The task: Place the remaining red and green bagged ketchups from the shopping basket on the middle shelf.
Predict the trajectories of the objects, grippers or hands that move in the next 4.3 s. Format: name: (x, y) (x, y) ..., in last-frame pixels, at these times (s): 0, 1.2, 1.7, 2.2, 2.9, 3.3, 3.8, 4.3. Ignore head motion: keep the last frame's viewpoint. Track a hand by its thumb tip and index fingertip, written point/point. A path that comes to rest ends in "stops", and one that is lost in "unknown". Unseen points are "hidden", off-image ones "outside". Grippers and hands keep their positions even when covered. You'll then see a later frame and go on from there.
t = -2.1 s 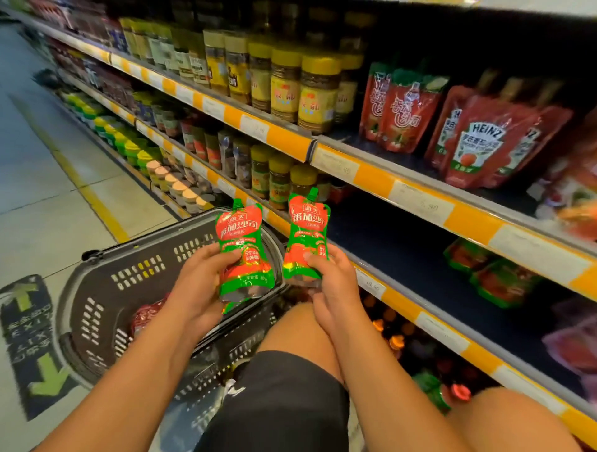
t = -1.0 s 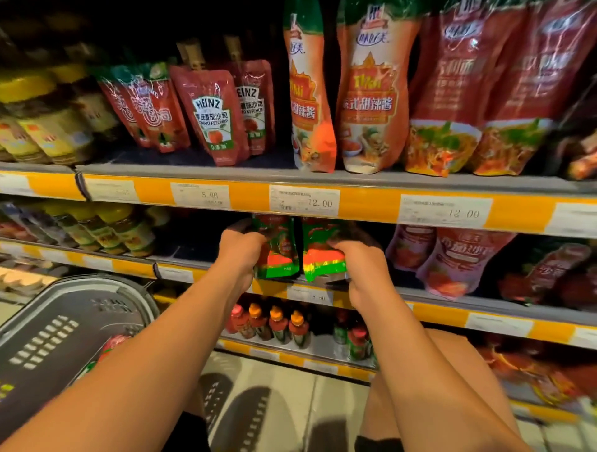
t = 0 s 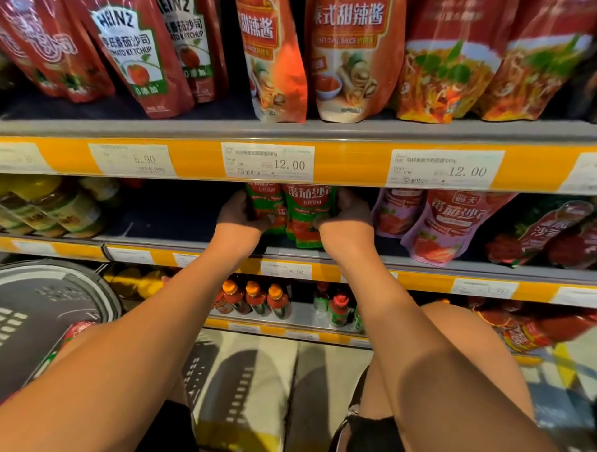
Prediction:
red and green ketchup pouch: (267, 207) (281, 191) stops
red and green ketchup pouch: (309, 213) (317, 196) (316, 198) (312, 199) (301, 201) (301, 201) hidden hidden
left hand: (276, 220)/(264, 195) (281, 200)/(270, 178) (280, 206)/(264, 180) (225, 237)/(215, 206) (94, 261)/(89, 236) outside outside (7, 401)/(2, 393)
right hand: (317, 222)/(318, 191) (322, 205)/(329, 186) (318, 198)/(337, 181) (329, 214)/(335, 214) (189, 258)/(194, 243) (39, 322)/(37, 296) outside (12, 382)/(19, 367)

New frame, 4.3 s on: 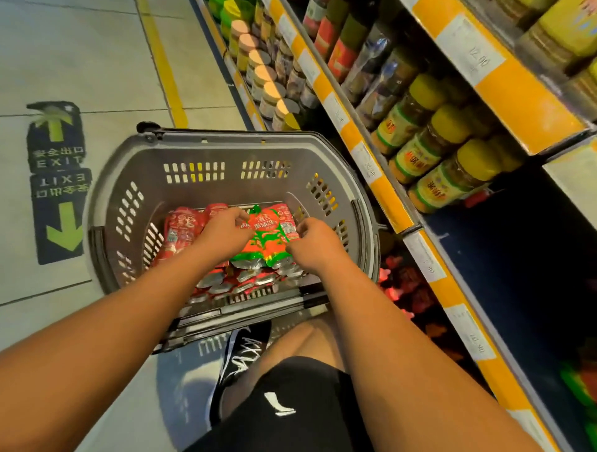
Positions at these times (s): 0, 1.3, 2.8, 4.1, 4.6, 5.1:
red and green ketchup pouch: (248, 242) (249, 236) (263, 231) (438, 285) (594, 378) (596, 388)
red and green ketchup pouch: (272, 238) (271, 237) (306, 231) (454, 271) (552, 392) (571, 417)
left hand: (252, 232)/(250, 220) (253, 246)/(244, 249) (255, 249)/(255, 246) (418, 304)/(421, 299) (578, 397)/(557, 372) (569, 411)/(572, 376)
right hand: (291, 246)/(297, 236) (278, 255)/(278, 248) (331, 226)/(325, 228) (499, 357)/(514, 325) outside outside

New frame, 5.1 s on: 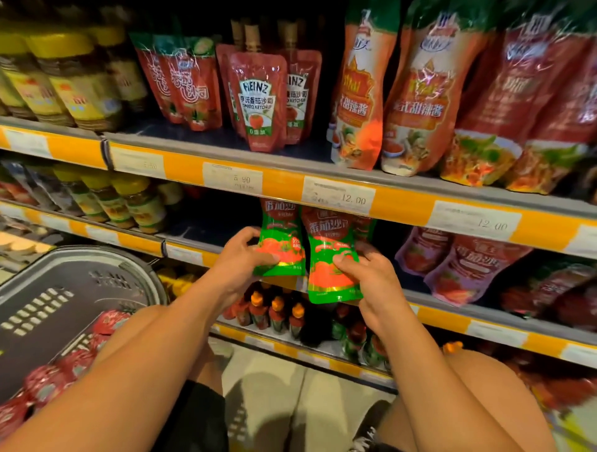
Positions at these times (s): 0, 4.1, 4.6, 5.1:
red and green ketchup pouch: (281, 239) (332, 222) stops
red and green ketchup pouch: (331, 255) (373, 236) stops
right hand: (331, 260)/(338, 249) (340, 266)/(360, 252) (273, 254)/(285, 218) (204, 267)/(206, 228)

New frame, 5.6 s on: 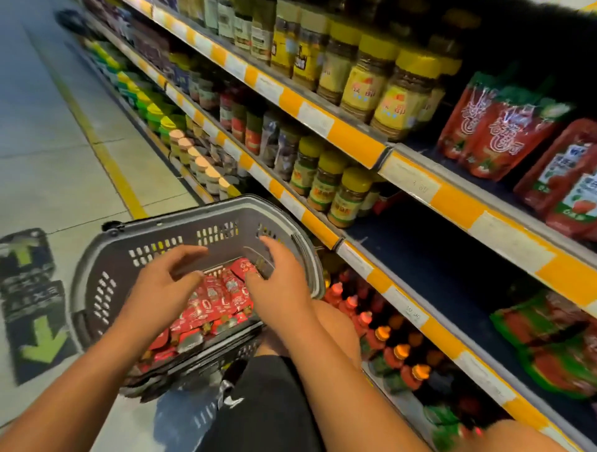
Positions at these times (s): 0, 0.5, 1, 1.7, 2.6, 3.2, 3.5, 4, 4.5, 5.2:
red Heinz ketchup pouch: (191, 291) (191, 291) (191, 291) (191, 291) (192, 293) (191, 289) (196, 287) (201, 281) (251, 237) (391, 250)
red Heinz ketchup pouch: (245, 272) (245, 272) (245, 272) (248, 276) (247, 276) (253, 269) (258, 273) (281, 260) (326, 255) (488, 307)
left hand: (201, 275)/(211, 251) (192, 288)/(195, 278) (203, 303)/(204, 297) (214, 329)/(203, 295) (216, 328)/(208, 298) (207, 310)/(204, 294) (193, 289)/(194, 281) (188, 265)/(189, 265) (229, 219)/(229, 215) (376, 237)/(392, 236)
right hand: (250, 268)/(257, 232) (238, 278)/(245, 258) (251, 285)/(251, 279) (261, 300)/(263, 294) (260, 299)/(264, 293) (259, 263)/(266, 267) (268, 262)/(274, 264) (299, 249)/(308, 257) (355, 252)/(355, 263) (541, 316)/(535, 325)

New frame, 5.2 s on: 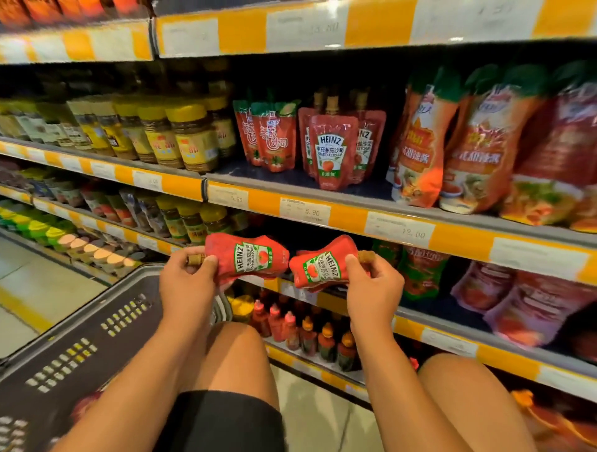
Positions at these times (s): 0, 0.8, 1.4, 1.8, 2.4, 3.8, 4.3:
red Heinz ketchup pouch: (247, 257) (307, 240) (318, 251) (316, 244) (312, 234) (315, 215) (318, 210)
red Heinz ketchup pouch: (324, 266) (353, 258) (332, 253) (333, 253) (339, 252) (336, 229) (332, 221)
left hand: (212, 256)/(214, 251) (286, 230)/(282, 232) (323, 230)/(317, 214) unknown
right hand: (352, 254)/(349, 263) (369, 244)/(370, 257) (342, 255)/(350, 244) (333, 273)/(350, 255) (340, 273)/(358, 255) (341, 250)/(355, 232) (338, 247)/(348, 228)

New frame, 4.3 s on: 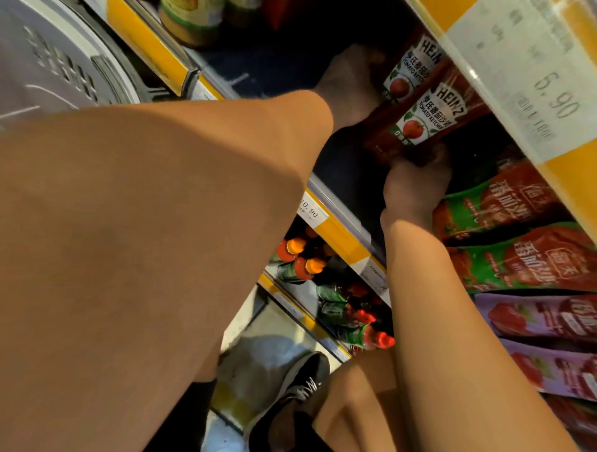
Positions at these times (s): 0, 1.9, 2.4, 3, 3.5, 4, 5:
red Heinz ketchup pouch: (410, 71) (432, 86) (421, 95) (420, 113) (420, 114) (420, 114) hidden
red Heinz ketchup pouch: (430, 114) hidden hidden (462, 152) (457, 163) (457, 163) hidden
left hand: (393, 92)/(391, 66) (410, 96)/(410, 72) (401, 94)/(395, 72) (383, 119)/(385, 99) (153, 93)/(171, 36) outside outside

